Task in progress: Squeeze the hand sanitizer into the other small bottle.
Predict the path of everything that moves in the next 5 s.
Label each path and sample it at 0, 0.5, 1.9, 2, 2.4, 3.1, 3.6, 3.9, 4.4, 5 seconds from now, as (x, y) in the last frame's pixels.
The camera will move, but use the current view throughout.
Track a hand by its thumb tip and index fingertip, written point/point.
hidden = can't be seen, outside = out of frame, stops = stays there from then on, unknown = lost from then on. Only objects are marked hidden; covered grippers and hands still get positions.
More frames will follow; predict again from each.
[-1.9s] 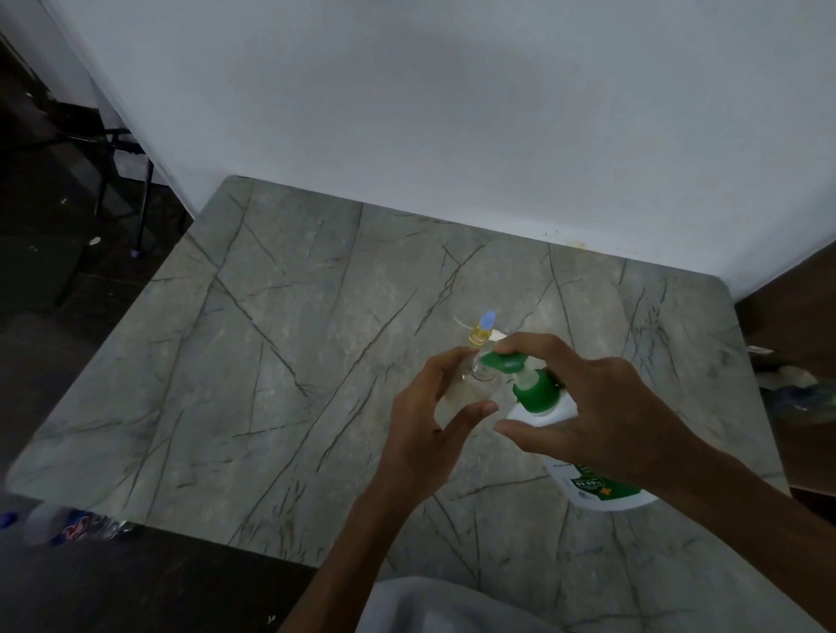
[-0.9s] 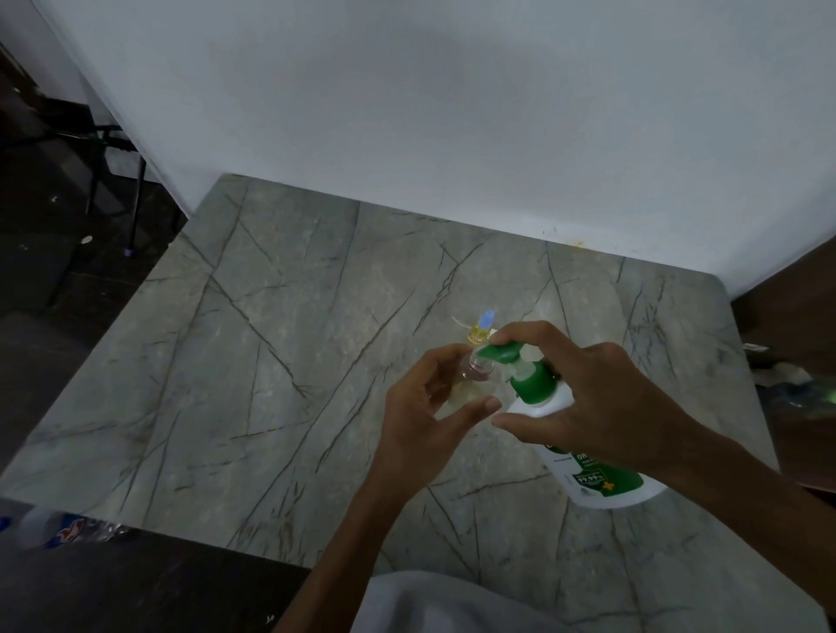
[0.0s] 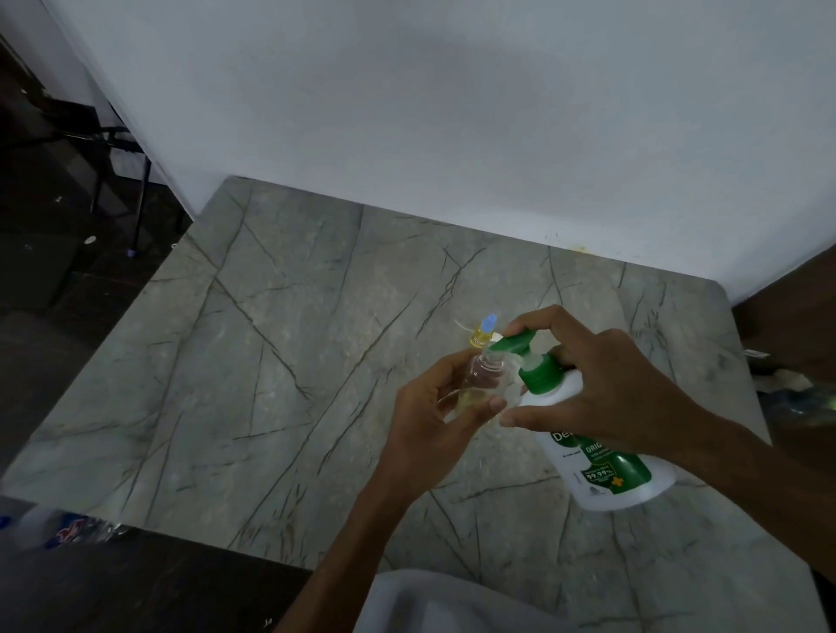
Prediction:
white Dettol bottle with green pump: (587, 437) (586, 452) (599, 466) (598, 468) (600, 471) (602, 482) (605, 487) (605, 482) stops
small clear plastic bottle: (478, 386) (467, 397) (476, 406) (479, 402) (484, 408) (482, 407) (481, 411) (477, 406) stops
left hand: (498, 395)/(486, 351) (488, 405)/(476, 362) (496, 417)/(485, 368) (495, 412)/(483, 367) (501, 417)/(488, 371) (501, 418)/(483, 365) (505, 421)/(486, 370) (500, 417)/(483, 369) stops
right hand: (502, 423)/(503, 332) (503, 434)/(502, 347) (508, 440)/(514, 359) (509, 441)/(511, 351) (509, 442)/(514, 362) (512, 450)/(523, 365) (515, 455)/(522, 373) (513, 458)/(516, 369) stops

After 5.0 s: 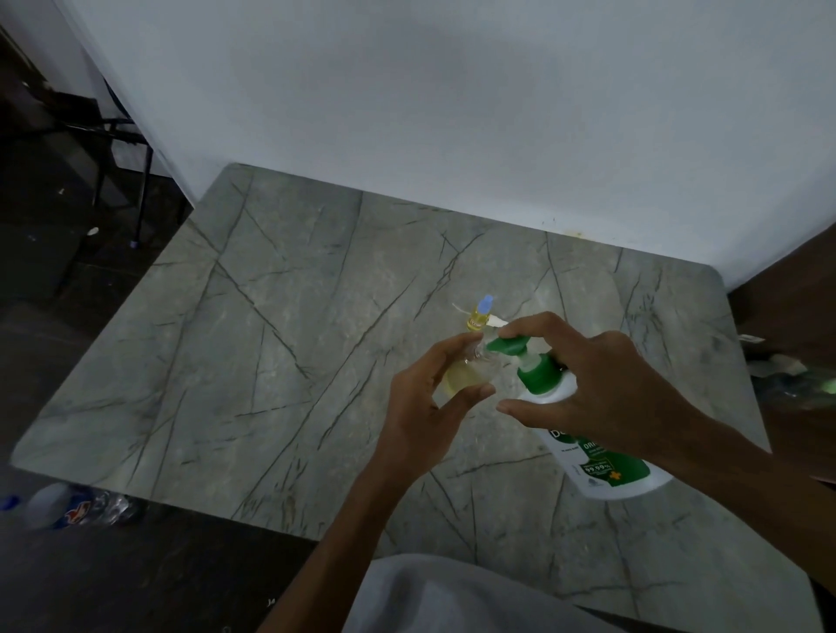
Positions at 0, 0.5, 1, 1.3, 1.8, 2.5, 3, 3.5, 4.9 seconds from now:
right hand: (501, 412)/(503, 334) (498, 421)/(497, 344) (500, 421)/(499, 350) (499, 421)/(498, 343) (498, 419)/(497, 342) (497, 420)/(488, 332) (492, 411)/(492, 325) (487, 407)/(490, 328) (487, 406)/(493, 343)

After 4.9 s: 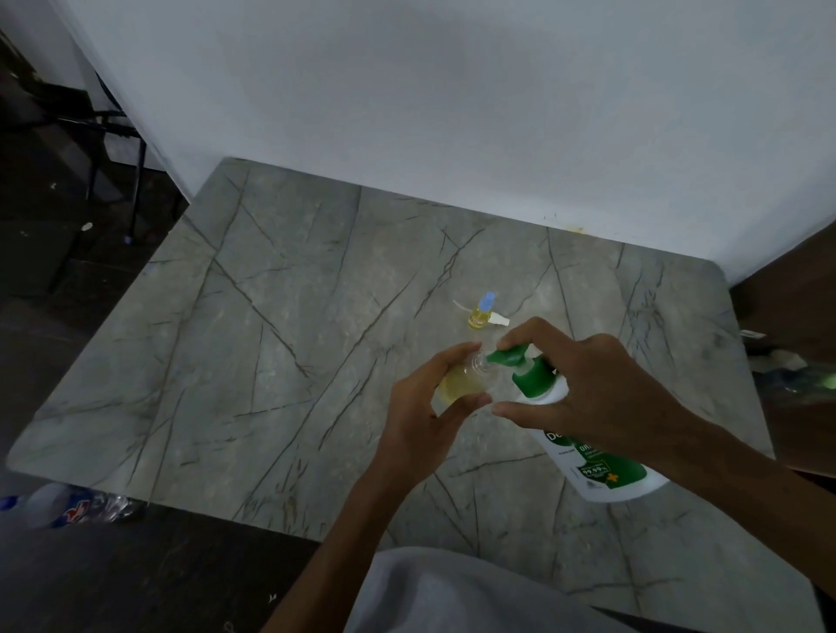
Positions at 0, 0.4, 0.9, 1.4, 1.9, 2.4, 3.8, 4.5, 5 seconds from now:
white Dettol bottle with green pump: (579, 433) (576, 429) (577, 431) (573, 432) (574, 422) (578, 420) (573, 421) stops
right hand: (494, 412)/(500, 347) (495, 407)/(499, 344) (494, 409)/(498, 345) (489, 410)/(493, 348) (492, 403)/(497, 341) (494, 399)/(500, 337) (489, 401)/(491, 337) (487, 398)/(495, 333) (491, 395)/(497, 330)

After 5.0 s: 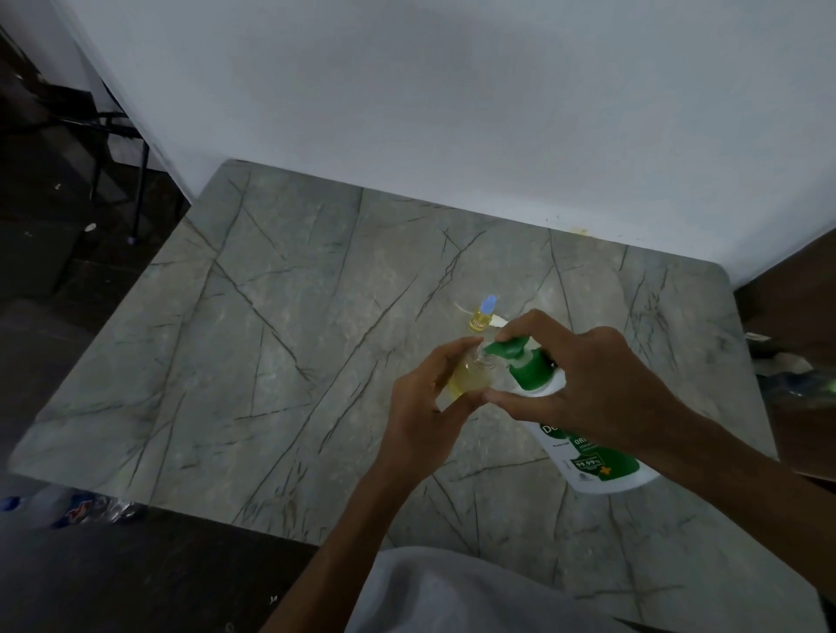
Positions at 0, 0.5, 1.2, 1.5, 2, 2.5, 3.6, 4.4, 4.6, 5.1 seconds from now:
white Dettol bottle with green pump: (572, 424) (574, 426) (570, 426) (571, 429) (572, 429) (574, 436) (576, 445) stops
right hand: (490, 403)/(496, 337) (491, 405)/(498, 338) (487, 406)/(487, 330) (489, 405)/(501, 343) (486, 404)/(495, 341) (487, 408)/(497, 345) (490, 414)/(491, 354) (484, 414)/(484, 345) (487, 415)/(491, 356) (480, 413)/(485, 359)

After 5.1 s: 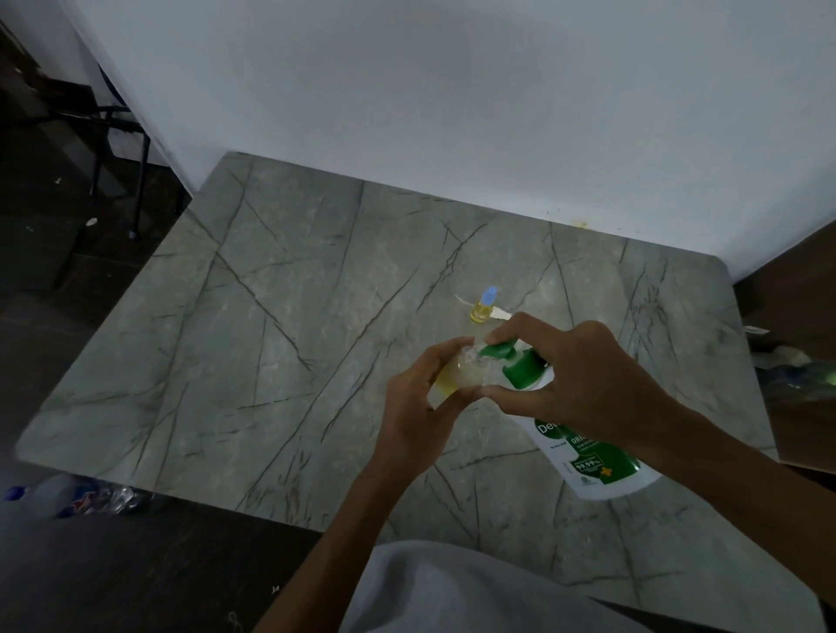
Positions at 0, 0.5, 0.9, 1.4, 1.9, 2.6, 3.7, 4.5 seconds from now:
white Dettol bottle with green pump: (570, 426) (567, 420) (566, 419) (564, 418) (566, 410) (569, 417) (581, 411) (579, 411)
small clear plastic bottle: (458, 372) (456, 364) (455, 366) (456, 362) (461, 357) (459, 362) (466, 353) (466, 354)
left hand: (484, 381)/(464, 336) (478, 378)/(459, 332) (474, 378)/(458, 332) (478, 373)/(459, 330) (481, 372)/(461, 326) (482, 372)/(461, 327) (490, 365)/(467, 316) (488, 365)/(467, 317)
right hand: (482, 395)/(487, 343) (477, 391)/(481, 326) (479, 388)/(479, 324) (478, 386)/(478, 318) (478, 382)/(481, 318) (483, 383)/(484, 331) (491, 377)/(494, 319) (492, 377)/(492, 318)

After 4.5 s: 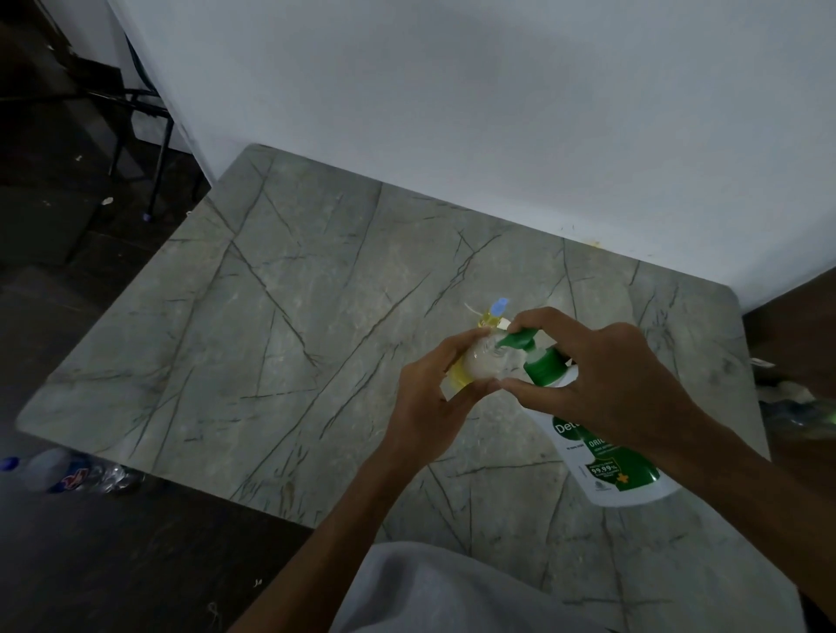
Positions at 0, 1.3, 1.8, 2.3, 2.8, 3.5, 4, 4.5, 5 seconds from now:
white Dettol bottle with green pump: (589, 429) (590, 433) (594, 437) (592, 437) (596, 443) (603, 436) (606, 428) stops

